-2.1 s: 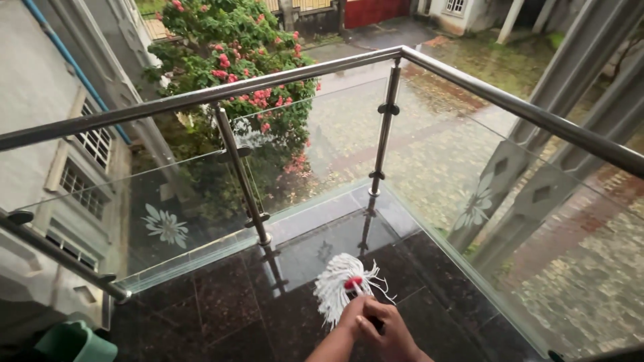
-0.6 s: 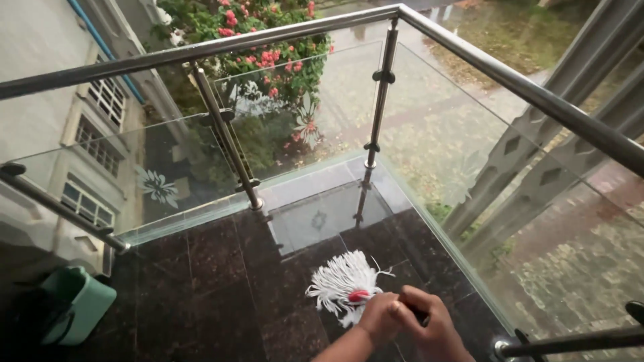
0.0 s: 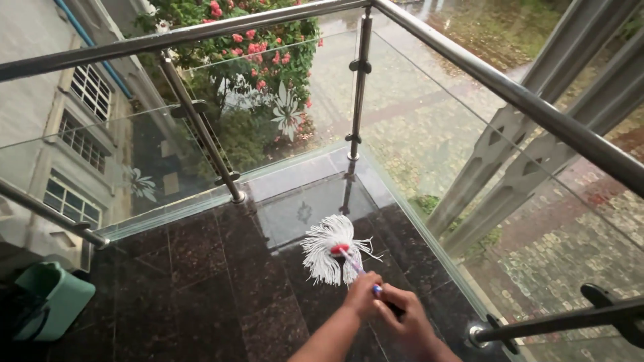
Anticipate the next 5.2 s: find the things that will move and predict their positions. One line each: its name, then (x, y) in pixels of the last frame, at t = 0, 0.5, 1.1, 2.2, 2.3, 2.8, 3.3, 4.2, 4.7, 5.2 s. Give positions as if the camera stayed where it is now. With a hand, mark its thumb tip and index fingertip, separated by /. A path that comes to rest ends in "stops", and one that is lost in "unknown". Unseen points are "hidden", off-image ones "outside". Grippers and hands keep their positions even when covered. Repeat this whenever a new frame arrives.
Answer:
white string mop with red hub: (341, 251) (362, 264) (372, 267) (386, 268) (387, 255) (386, 245) (398, 248) (412, 265) (400, 261) (355, 259)
left hand: (383, 290)/(381, 290) (400, 297)/(393, 294) (424, 299)/(418, 297) (435, 292)/(432, 289) (425, 288)/(419, 282) (428, 284)/(423, 284) (422, 287)/(425, 279) (456, 299)/(453, 297) (458, 307)/(450, 304) (402, 291)/(394, 288)
right hand: (377, 305)/(378, 306) (391, 309)/(400, 308) (422, 298)/(428, 304) (431, 282)/(436, 288) (420, 279)/(425, 285) (430, 288)/(426, 283) (419, 277)/(414, 272) (468, 303)/(475, 308) (474, 311)/(477, 316) (408, 296)/(412, 299)

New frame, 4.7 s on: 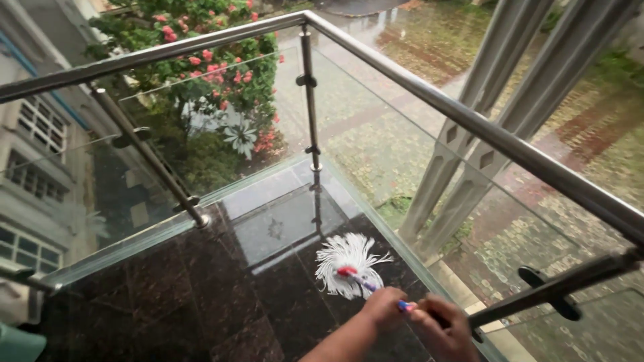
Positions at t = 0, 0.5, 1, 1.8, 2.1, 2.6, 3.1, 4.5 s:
white string mop with red hub: (349, 273) (303, 277) (261, 323) outside outside outside outside outside
left hand: (411, 310)/(403, 308) (356, 302)/(349, 300) (336, 334)/(325, 336) outside outside outside outside outside
right hand: (415, 314)/(419, 318) (350, 309)/(355, 312) (320, 344)/(332, 353) outside outside outside outside outside

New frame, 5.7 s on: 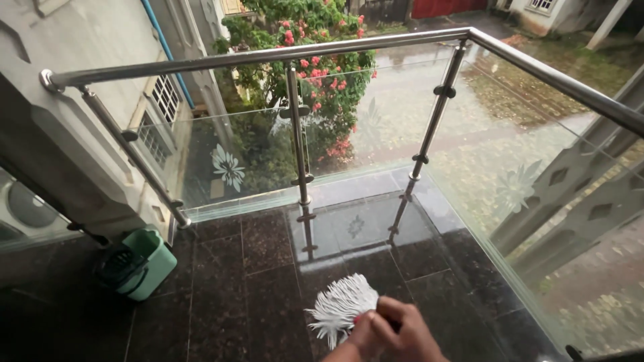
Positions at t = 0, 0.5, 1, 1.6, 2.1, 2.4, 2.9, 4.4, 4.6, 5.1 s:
white string mop with red hub: (355, 317) (383, 270) (415, 298) (438, 296) (461, 320) (468, 277) (505, 317) (527, 272) (542, 297) (521, 265)
left hand: (386, 312)/(395, 317) (403, 296)/(404, 304) (434, 339)/(429, 345) (480, 325)/(481, 329) (501, 324)/(497, 326) (496, 327)/(490, 322) (540, 338)/(544, 346) (559, 329)/(555, 328) (591, 342)/(589, 339) (526, 303)/(526, 310)
right hand: (370, 318)/(382, 323) (394, 324)/(404, 325) (428, 327)/(436, 324) (490, 324)/(487, 315) (533, 309)/(543, 322) (525, 335)/(517, 330) (556, 341)/(560, 343) (594, 329)/(588, 326) (609, 330)/(612, 338) (565, 322)/(568, 316)

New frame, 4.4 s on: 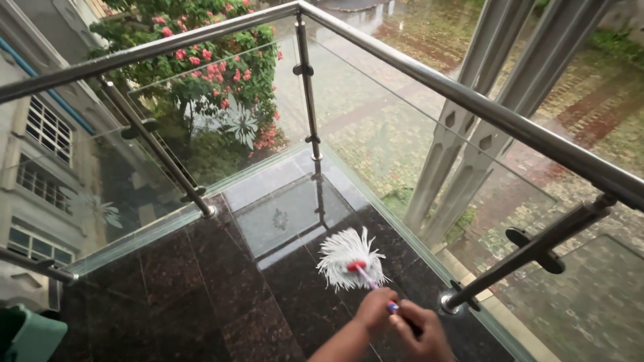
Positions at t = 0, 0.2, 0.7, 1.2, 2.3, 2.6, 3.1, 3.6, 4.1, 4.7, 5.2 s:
white string mop with red hub: (357, 266) (365, 292) (358, 258) (332, 295) (223, 318) (203, 308) (170, 353) (153, 351) (143, 333) (141, 350) (132, 338)
left hand: (398, 310)/(395, 310) (413, 320)/(413, 317) (381, 286)/(382, 293) (394, 320)/(381, 318) (288, 329)/(280, 335) (273, 336)/(264, 339) (243, 349)/(235, 359) (235, 352)/(227, 355) (219, 340)/(213, 337) (216, 342)/(207, 351) (219, 334)/(210, 340)
right hand: (395, 318)/(393, 315) (405, 315)/(410, 322) (374, 317)/(378, 309) (399, 319)/(403, 327) (269, 352)/(277, 356) outside outside outside outside outside outside

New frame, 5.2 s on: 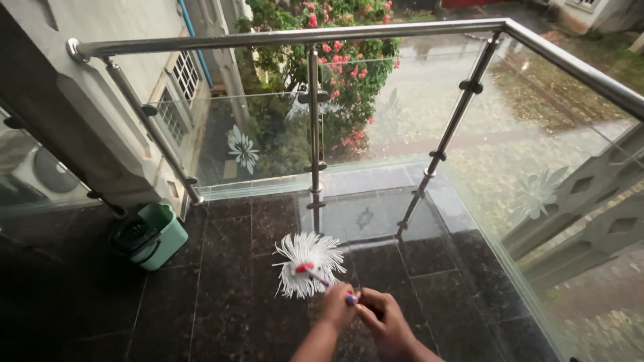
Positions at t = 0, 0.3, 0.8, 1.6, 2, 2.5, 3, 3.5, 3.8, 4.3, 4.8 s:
white string mop with red hub: (306, 268) (333, 322) (347, 289) (419, 306) outside (399, 337) outside (354, 333) outside (321, 345) outside
left hand: (360, 297)/(351, 298) (393, 325)/(385, 329) (399, 323)/(390, 324) (445, 353)/(441, 350) outside outside outside outside outside outside outside
right hand: (356, 308)/(360, 312) (385, 324)/(394, 331) (407, 346)/(401, 343) outside outside outside outside outside outside outside outside

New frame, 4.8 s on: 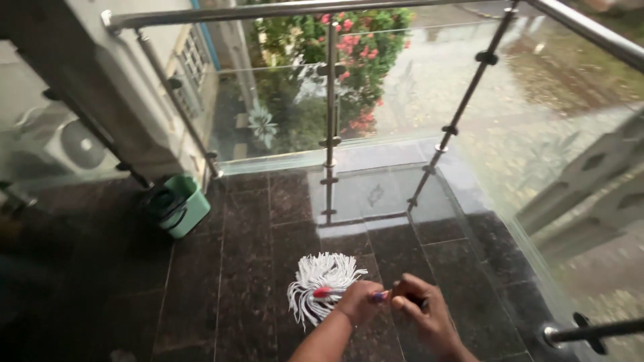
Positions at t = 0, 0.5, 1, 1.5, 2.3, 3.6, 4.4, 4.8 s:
white string mop with red hub: (323, 293) (310, 267) (335, 273) (338, 279) (381, 263) (446, 322) (478, 319) (491, 294)
left hand: (388, 302)/(378, 302) (372, 291)/(362, 294) (375, 302)/(375, 300) (402, 315)/(389, 313) (405, 316)/(406, 313) outside outside (513, 347)/(503, 344)
right hand: (393, 301)/(400, 304) (368, 285)/(378, 299) (347, 296)/(352, 298) (400, 309)/(407, 318) (393, 324)/(394, 318) outside outside outside

